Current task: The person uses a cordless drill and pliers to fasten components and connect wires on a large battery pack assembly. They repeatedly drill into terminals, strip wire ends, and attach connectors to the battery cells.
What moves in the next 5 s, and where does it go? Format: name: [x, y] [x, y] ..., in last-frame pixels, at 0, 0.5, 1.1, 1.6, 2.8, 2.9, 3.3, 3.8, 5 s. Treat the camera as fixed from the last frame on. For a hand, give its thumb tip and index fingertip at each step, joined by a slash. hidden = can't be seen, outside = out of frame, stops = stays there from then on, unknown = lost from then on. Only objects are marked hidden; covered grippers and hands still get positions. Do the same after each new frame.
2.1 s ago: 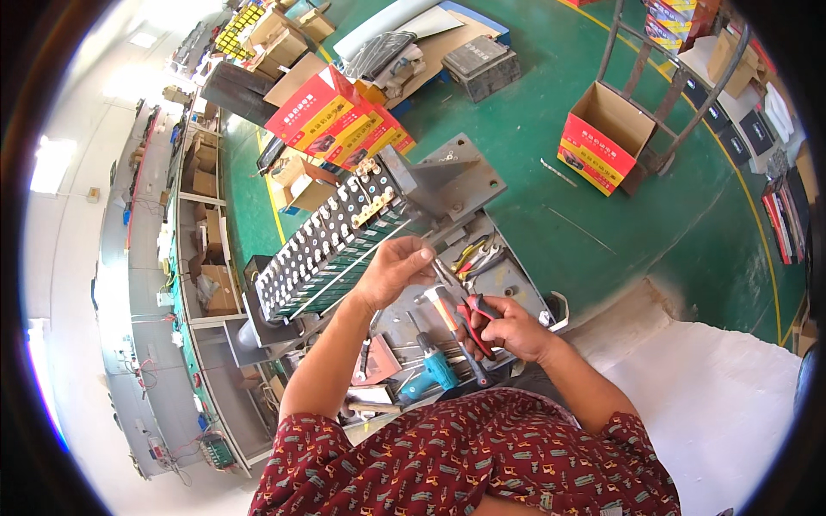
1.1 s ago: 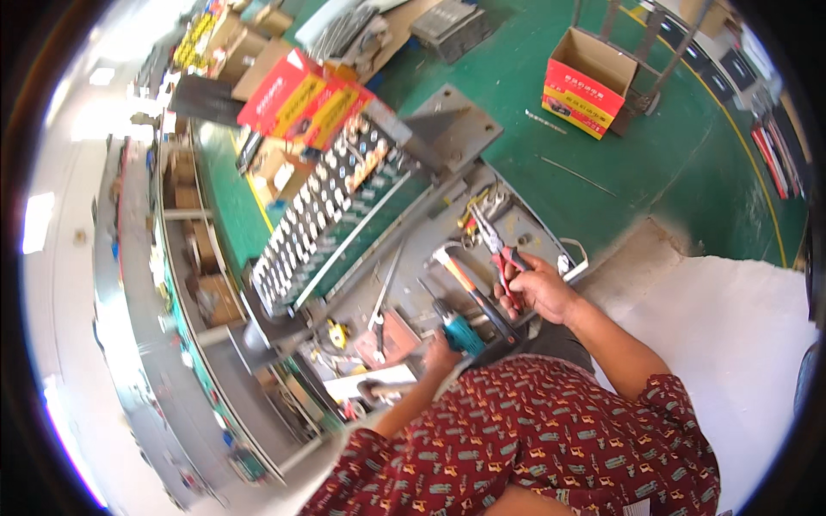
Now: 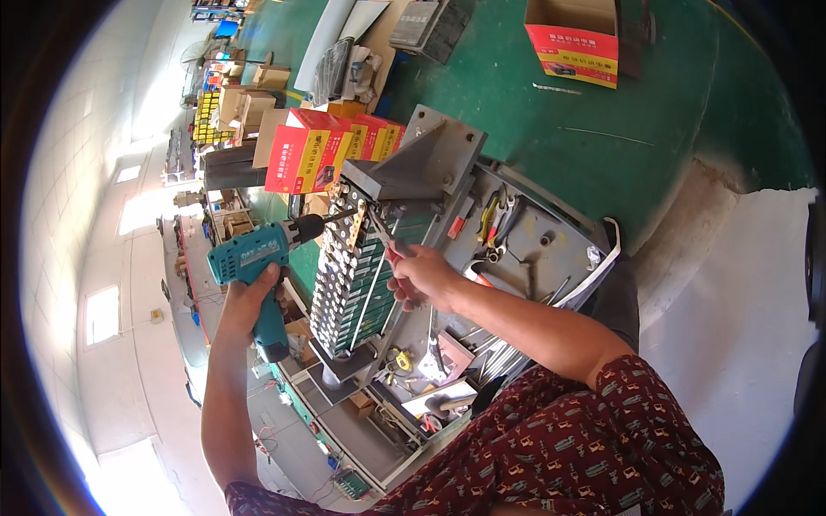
red-handled needle-nose pliers: [390, 245] [390, 245] [390, 242] [390, 241] [396, 241] [396, 238] [435, 247] [560, 210] [535, 211]
teal cordless drill: [254, 258] [257, 245] [256, 233] [255, 233] [253, 236] [250, 238] [241, 272] [287, 320] [275, 267]
left hand: [276, 264]/[281, 269] [280, 252]/[281, 252] [279, 244]/[280, 245] [280, 244]/[280, 247] [293, 241]/[294, 243] [294, 240]/[296, 241] [290, 261]/[295, 250] [317, 309]/[325, 319] [306, 294]/[304, 281]
right hand: [395, 271]/[392, 264] [393, 271]/[389, 262] [393, 268]/[391, 262] [394, 262]/[393, 261] [410, 265]/[397, 252] [411, 263]/[396, 249] [462, 272]/[439, 253] [594, 227]/[566, 220] [571, 222]/[547, 223]

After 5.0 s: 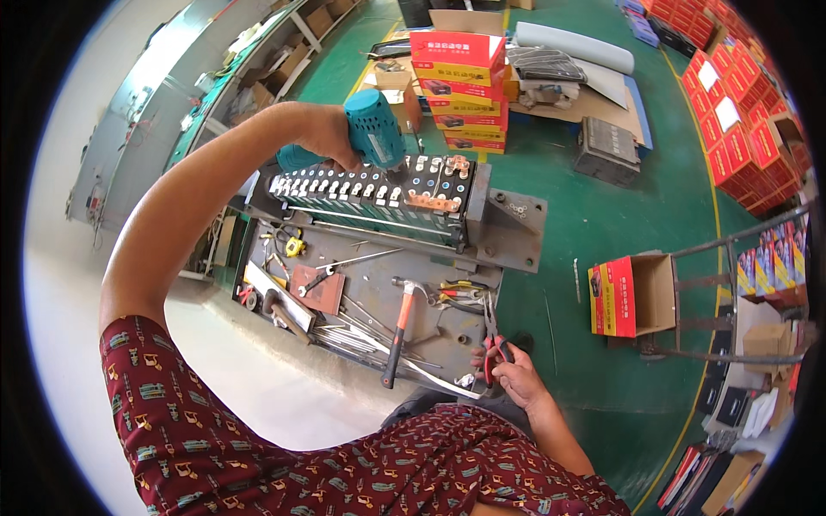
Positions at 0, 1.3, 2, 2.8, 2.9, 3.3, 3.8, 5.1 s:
red-handled needle-nose pliers: [493, 341] [604, 283] [583, 185] [499, 109] [491, 113] [482, 135] [457, 344] [447, 324]
teal cordless drill: [368, 132] [311, 161] [471, 321] [475, 291] stops
left hand: [351, 175]/[358, 161] [351, 192]/[337, 181] [475, 346]/[452, 340] [541, 292]/[542, 297] [553, 260]/[556, 266] [485, 99]/[459, 120] [448, 322]/[459, 329] [484, 163]/[477, 174]
right hand: [496, 370]/[488, 353] [614, 311]/[604, 296] [603, 203]/[588, 196] [526, 109]/[517, 110] [514, 109]/[506, 111] [507, 105]/[485, 116] [473, 141]/[473, 148] [455, 177]/[455, 180]

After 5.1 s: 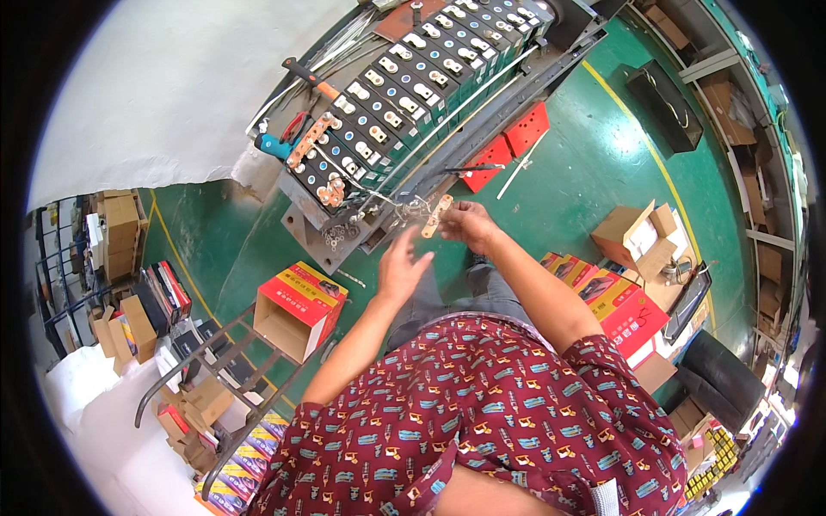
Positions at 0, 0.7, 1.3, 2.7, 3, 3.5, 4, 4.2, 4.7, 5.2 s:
wire harness with copper busbars: [423, 206] [421, 207] [428, 218] [424, 220] [421, 221] [418, 224] [433, 228] stops
left hand: [422, 251]/[416, 235] [395, 208]/[407, 215] [402, 227]/[391, 210] [426, 239]/[418, 228] [432, 241]/[423, 227] [439, 246]/[430, 228] [458, 224]/[465, 214] [443, 230]/[446, 217] [431, 241]/[435, 227] [442, 241]/[446, 223]
right hand: [440, 213]/[441, 211] [441, 203]/[435, 196] [453, 215]/[442, 209] [466, 211]/[458, 192] [457, 212]/[454, 194] [445, 224]/[443, 218] [465, 229]/[456, 223] [466, 226]/[456, 219] [463, 226]/[453, 218] [461, 213]/[464, 223]

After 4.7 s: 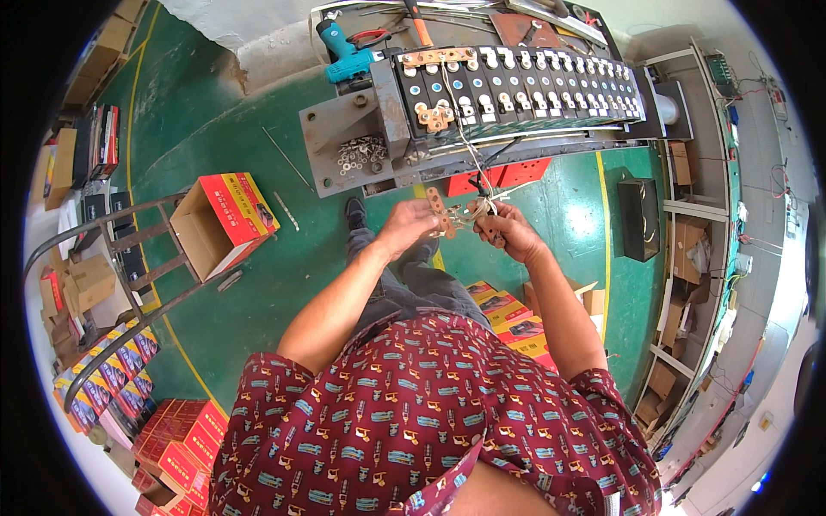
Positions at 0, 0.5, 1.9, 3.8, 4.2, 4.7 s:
left hand: [438, 218]/[446, 207] [448, 224]/[457, 209] [463, 220]/[456, 203] [437, 232]/[411, 200] [435, 235]/[434, 216] [421, 229]/[424, 230]
right hand: [480, 221]/[470, 209] [487, 208]/[485, 219] [505, 210]/[496, 215] [504, 209]/[509, 220] [507, 208]/[507, 217] [506, 206]/[499, 212]

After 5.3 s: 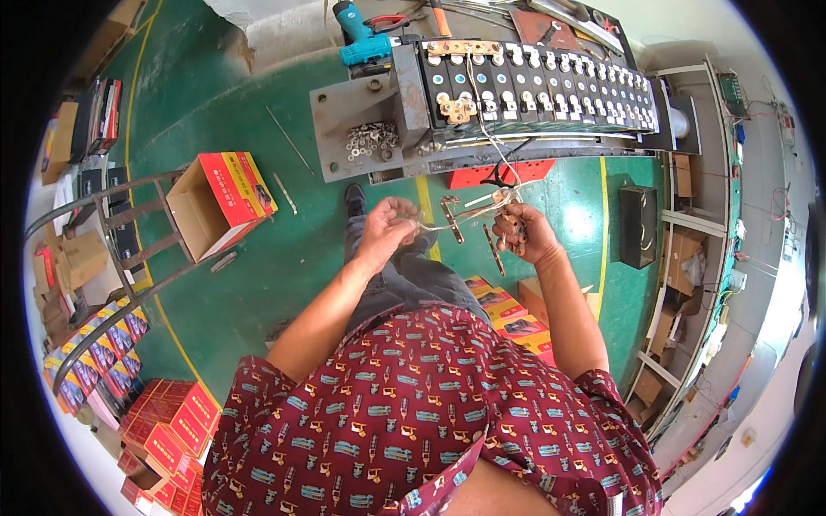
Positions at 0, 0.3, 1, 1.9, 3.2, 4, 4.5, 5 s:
wire harness with copper busbars: [496, 205] [497, 202] [474, 192] [479, 188] [448, 169] [569, 183] [532, 200] [585, 153]
left hand: [411, 218]/[407, 201] [412, 222]/[393, 177] [370, 208]/[369, 196] [399, 175]/[395, 157] [416, 202]/[419, 193] [482, 162]/[472, 170] [471, 132]/[488, 135] [530, 131]/[527, 121]
right hand: [509, 204]/[498, 206] [506, 204]/[498, 204] [474, 206]/[470, 195] [464, 211]/[468, 203] [452, 158]/[450, 160] [613, 171]/[612, 172] [575, 178]/[561, 169] [612, 156]/[612, 135]

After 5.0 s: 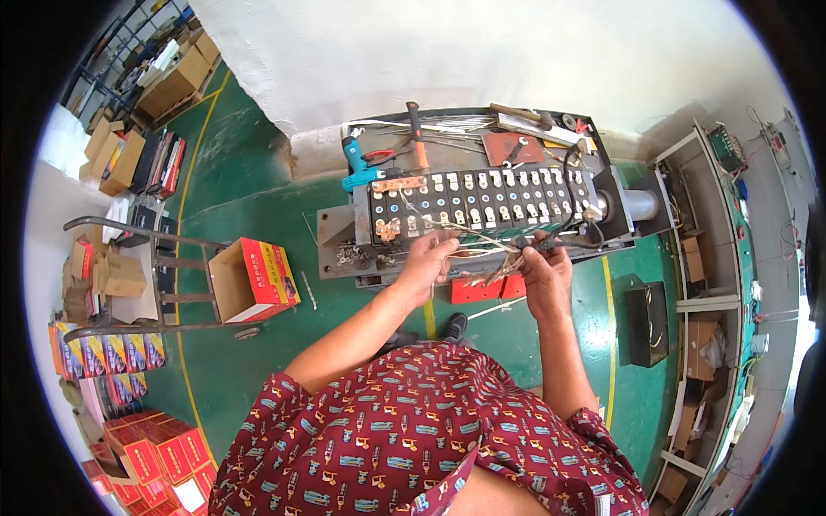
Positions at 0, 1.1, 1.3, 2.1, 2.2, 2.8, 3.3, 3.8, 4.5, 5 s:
wire harness with copper busbars: [506, 254] [518, 230] [513, 232] [513, 231] [513, 229] [515, 228] [522, 226] [524, 228] [523, 230] [496, 135]
left hand: [454, 242]/[458, 234] [466, 220]/[466, 223] [448, 202]/[454, 194] [429, 216]/[437, 218] [429, 226]/[437, 226] [458, 250]/[464, 247] [503, 257]/[503, 223] [508, 262]/[517, 232] [481, 274]/[492, 264] [528, 179]/[524, 187]
right hand: [528, 251]/[534, 233] [537, 222]/[542, 216] [535, 221]/[542, 216] [536, 219]/[541, 214] [537, 218]/[541, 215] [538, 216]/[539, 212] [538, 207]/[538, 205] [541, 209]/[542, 207] [548, 210]/[549, 207] [478, 86]/[487, 85]

